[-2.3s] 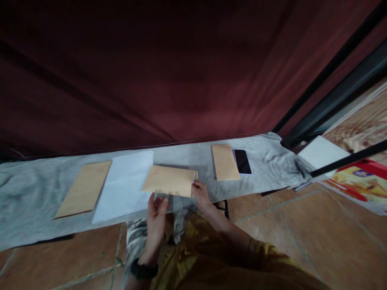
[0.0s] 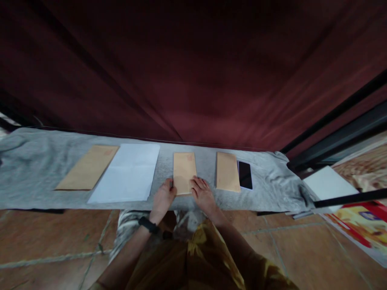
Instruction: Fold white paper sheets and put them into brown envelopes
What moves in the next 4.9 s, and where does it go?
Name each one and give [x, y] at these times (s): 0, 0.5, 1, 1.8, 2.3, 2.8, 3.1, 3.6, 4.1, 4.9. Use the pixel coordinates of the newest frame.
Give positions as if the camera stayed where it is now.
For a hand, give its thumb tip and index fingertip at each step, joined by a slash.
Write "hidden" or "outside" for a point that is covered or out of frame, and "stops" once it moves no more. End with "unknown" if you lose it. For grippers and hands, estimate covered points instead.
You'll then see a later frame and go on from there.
left hand: [176, 188]/[175, 182] [199, 171]/[198, 164] [187, 197]/[188, 186] [177, 194]/[182, 190] [185, 205]/[190, 195] [189, 207]/[191, 194] [185, 207]/[189, 195] [180, 201]/[187, 193] [177, 192]/[185, 188] [183, 200]/[181, 185]
right hand: [192, 190]/[189, 181] [193, 190]/[189, 182] [193, 190]/[189, 182] [192, 192]/[189, 190] [194, 190]/[191, 190] [199, 189]/[196, 188] [184, 197]/[181, 188] [188, 203]/[185, 190] [190, 191]/[185, 183] [186, 201]/[189, 186]

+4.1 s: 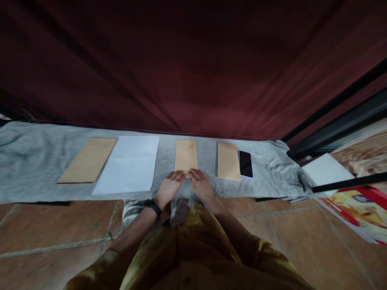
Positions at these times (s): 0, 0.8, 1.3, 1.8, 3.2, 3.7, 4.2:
left hand: [179, 182]/[186, 178] [185, 189]/[183, 175] [191, 191]/[190, 177] [187, 190]/[188, 179] stops
right hand: [191, 180]/[187, 173] [189, 190]/[190, 176] [195, 188]/[195, 176] [184, 185]/[183, 175] [194, 188]/[195, 176] [194, 188]/[196, 176] [191, 185]/[190, 176]

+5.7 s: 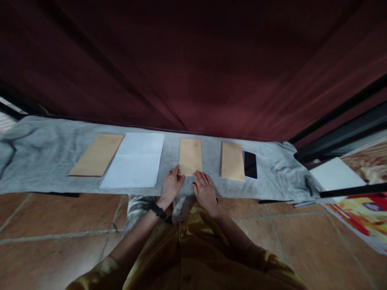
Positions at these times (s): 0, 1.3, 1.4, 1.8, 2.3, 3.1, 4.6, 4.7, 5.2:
left hand: [182, 176]/[181, 168] [186, 184]/[196, 175] [184, 184]/[195, 174] [183, 183]/[193, 175] [179, 183]/[190, 175] [187, 190]/[189, 178] [193, 183]/[196, 176] stops
right hand: [194, 185]/[193, 174] [194, 177]/[187, 178] [194, 177]/[187, 178] [196, 182]/[188, 182] [196, 182]/[193, 173] [199, 189]/[199, 176] [193, 177]/[190, 170] [191, 173]/[189, 167] [189, 154]/[187, 148]

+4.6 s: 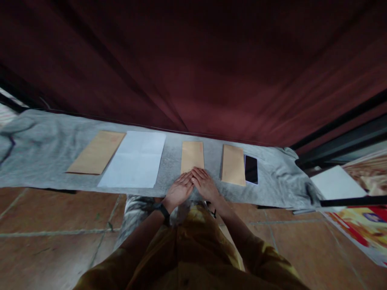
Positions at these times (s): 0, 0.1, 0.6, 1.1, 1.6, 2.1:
right hand: [193, 180]/[190, 172] [192, 176]/[189, 168] [190, 155]/[188, 150] [185, 159]/[185, 152] [184, 156]/[184, 150] [194, 155]/[194, 148]

